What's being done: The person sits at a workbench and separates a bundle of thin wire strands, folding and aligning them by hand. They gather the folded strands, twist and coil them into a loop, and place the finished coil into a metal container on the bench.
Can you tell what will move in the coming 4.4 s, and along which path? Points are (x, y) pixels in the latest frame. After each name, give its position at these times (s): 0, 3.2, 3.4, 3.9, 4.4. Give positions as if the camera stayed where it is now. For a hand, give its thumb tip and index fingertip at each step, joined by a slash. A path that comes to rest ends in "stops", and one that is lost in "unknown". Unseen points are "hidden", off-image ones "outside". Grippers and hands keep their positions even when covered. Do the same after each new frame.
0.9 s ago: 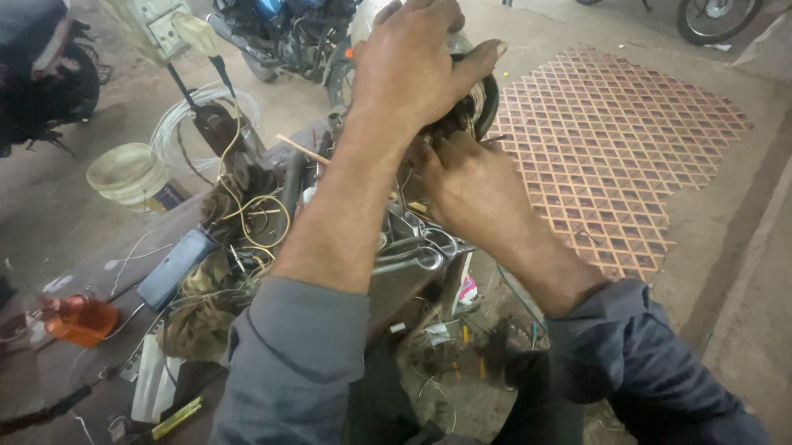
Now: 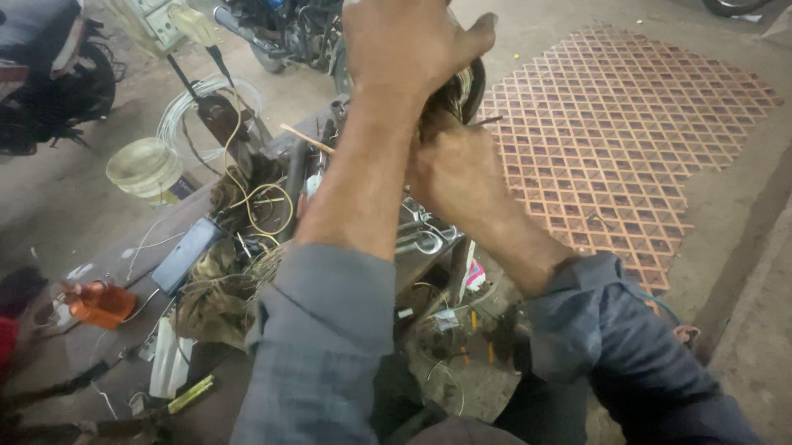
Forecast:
bundle of thin cut wire strands: (441, 117) (544, 271) (531, 278) (479, 300) (578, 300)
right hand: (414, 155)/(421, 150) (535, 325)/(551, 303) (539, 347)/(545, 319) (508, 377)/(504, 353) (583, 389)/(590, 373)

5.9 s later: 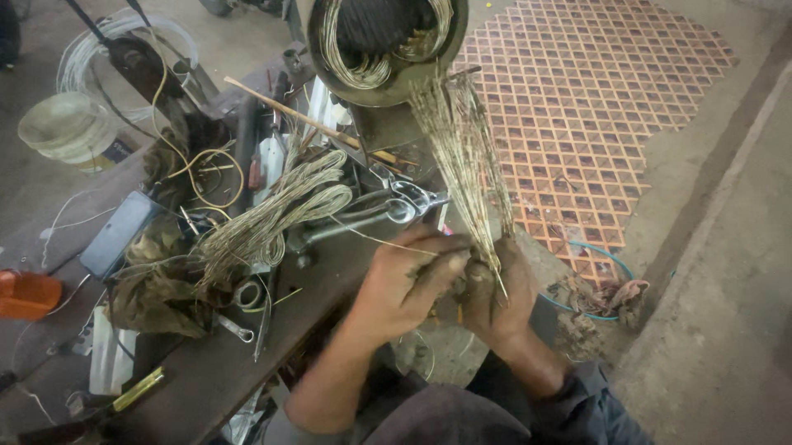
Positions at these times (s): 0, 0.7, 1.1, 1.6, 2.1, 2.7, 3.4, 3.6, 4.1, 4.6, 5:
bundle of thin cut wire strands: (476, 204) (457, 221) (442, 225) (402, 215) (391, 222) (428, 234) (421, 239) (420, 244) (429, 257) (444, 253) (466, 246)
left hand: (457, 256)/(463, 242) (442, 245)/(473, 248) (428, 243)/(459, 256) (383, 230)/(409, 246) (377, 247)/(404, 271) (428, 270)/(440, 241) (440, 272)/(447, 268) (442, 275)/(446, 270) (435, 272)/(441, 265) (429, 260)/(430, 252) (441, 257)/(438, 246)
right hand: (479, 265)/(490, 246) (461, 287)/(475, 263) (454, 291)/(458, 257) (458, 320)/(470, 290) (443, 310)/(441, 259) (440, 310)/(441, 264) (460, 303)/(445, 283) (453, 295)/(438, 275) (456, 295)/(458, 284) (465, 288)/(454, 277) (483, 285)/(462, 284)

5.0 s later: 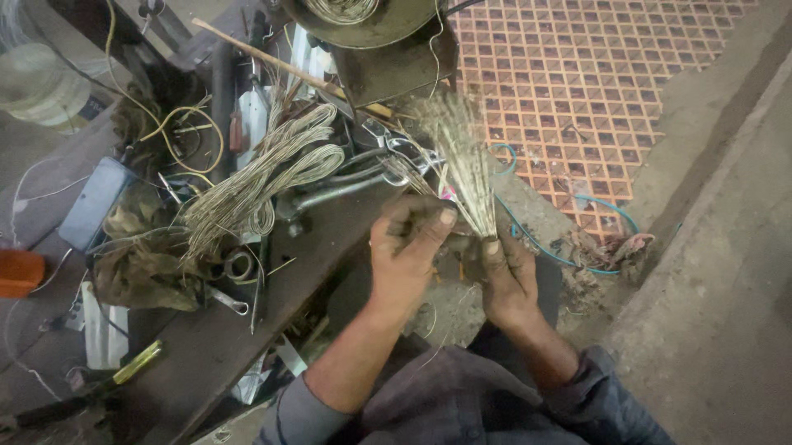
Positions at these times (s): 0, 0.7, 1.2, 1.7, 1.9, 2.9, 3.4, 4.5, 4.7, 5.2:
bundle of thin cut wire strands: (474, 204) (491, 220) (497, 224) (493, 229) (499, 228) (508, 232) (500, 233) (492, 232) (492, 233) (475, 240)
left hand: (446, 217)/(443, 205) (442, 213)/(437, 201) (438, 205)/(438, 199) (446, 208)/(444, 198) (439, 205)/(440, 199) (460, 230)/(459, 220) (462, 212)/(473, 202) (448, 225)/(428, 201) (452, 230)/(436, 205) (443, 222)/(440, 210)
right hand: (492, 245)/(468, 245) (510, 263)/(490, 276) (519, 261)/(496, 276) (510, 271)/(489, 277) (515, 270)/(496, 273) (521, 270)/(500, 279) (519, 270)/(498, 284) (514, 260)/(492, 285) (511, 264)/(491, 284) (497, 276)/(478, 292)

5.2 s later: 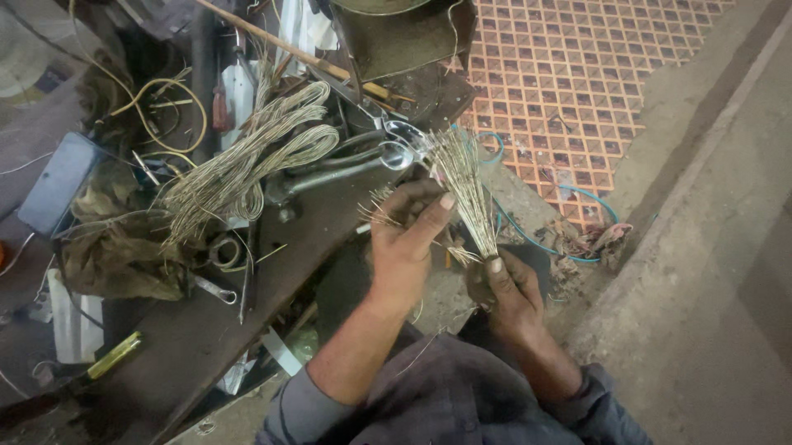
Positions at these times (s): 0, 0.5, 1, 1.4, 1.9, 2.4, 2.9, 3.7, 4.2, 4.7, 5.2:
bundle of thin cut wire strands: (478, 222) (486, 226) (492, 228) (490, 228) (494, 231) (488, 235) (486, 235) (478, 236) stops
left hand: (447, 204)/(443, 191) (437, 210)/(430, 201) (427, 213)/(421, 198) (436, 232)/(428, 214) (447, 231)/(435, 222) (448, 234)/(437, 224) (444, 238)/(433, 223) (438, 214)/(435, 201) (439, 211)/(435, 198) (441, 213)/(439, 198) (435, 210)/(436, 205)
right hand: (498, 260)/(478, 276) (505, 257)/(482, 273) (509, 257)/(487, 272) (510, 258)/(485, 270) (510, 263)/(486, 272) (506, 268)/(478, 262) (503, 266)/(476, 259) (498, 267)/(472, 268) (499, 266)/(474, 271) (498, 266)/(475, 276) (499, 263)/(474, 269)

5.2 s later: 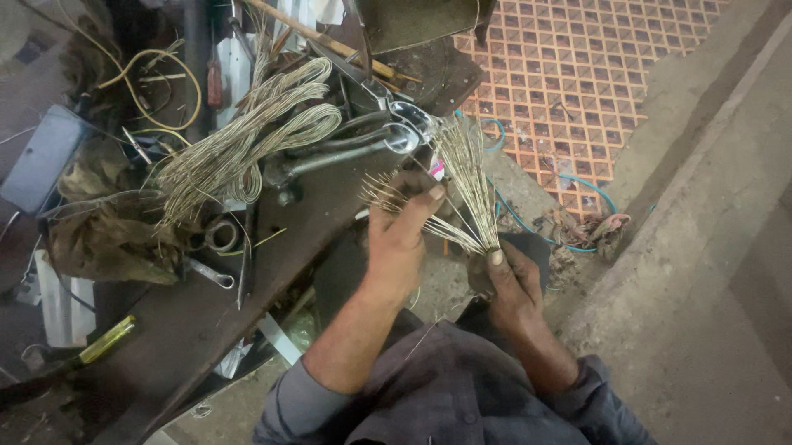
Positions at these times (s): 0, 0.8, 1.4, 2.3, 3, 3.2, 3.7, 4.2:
left hand: (436, 194)/(437, 189) (455, 215)/(450, 192) (462, 210)/(458, 199) (462, 210)/(452, 194) (463, 208)/(456, 204) (463, 209)/(454, 203) (457, 209)/(451, 203) (459, 212)/(455, 191)

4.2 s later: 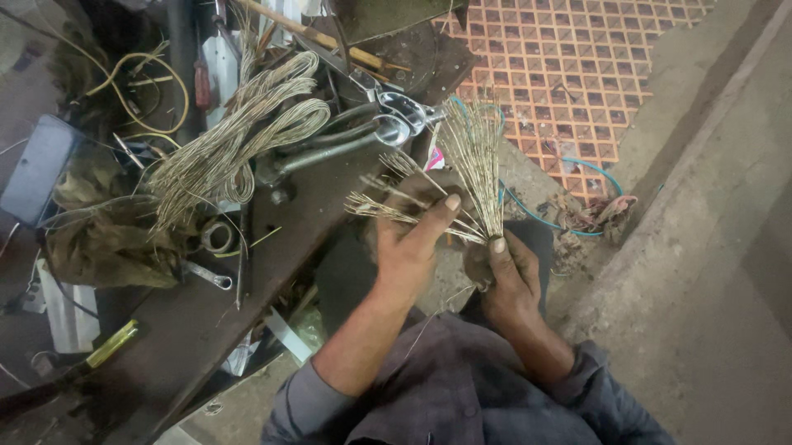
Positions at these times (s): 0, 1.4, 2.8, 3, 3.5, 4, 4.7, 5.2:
bundle of thin cut wire strands: (484, 208) (477, 211) (474, 211) (472, 211) (470, 211) (470, 209) (468, 214) (466, 215)
left hand: (455, 204)/(451, 183) (455, 196)/(449, 191) (454, 195)/(434, 186) (453, 198)/(434, 177) (452, 199)/(435, 188) (446, 195)/(443, 181) (437, 198)/(425, 185) (445, 194)/(431, 183)
right hand: (502, 241)/(477, 254) (492, 245)/(472, 254) (491, 244)/(471, 258) (488, 245)/(465, 247) (488, 244)/(468, 258) (490, 239)/(468, 253) (487, 246)/(470, 257) (485, 248)/(465, 251)

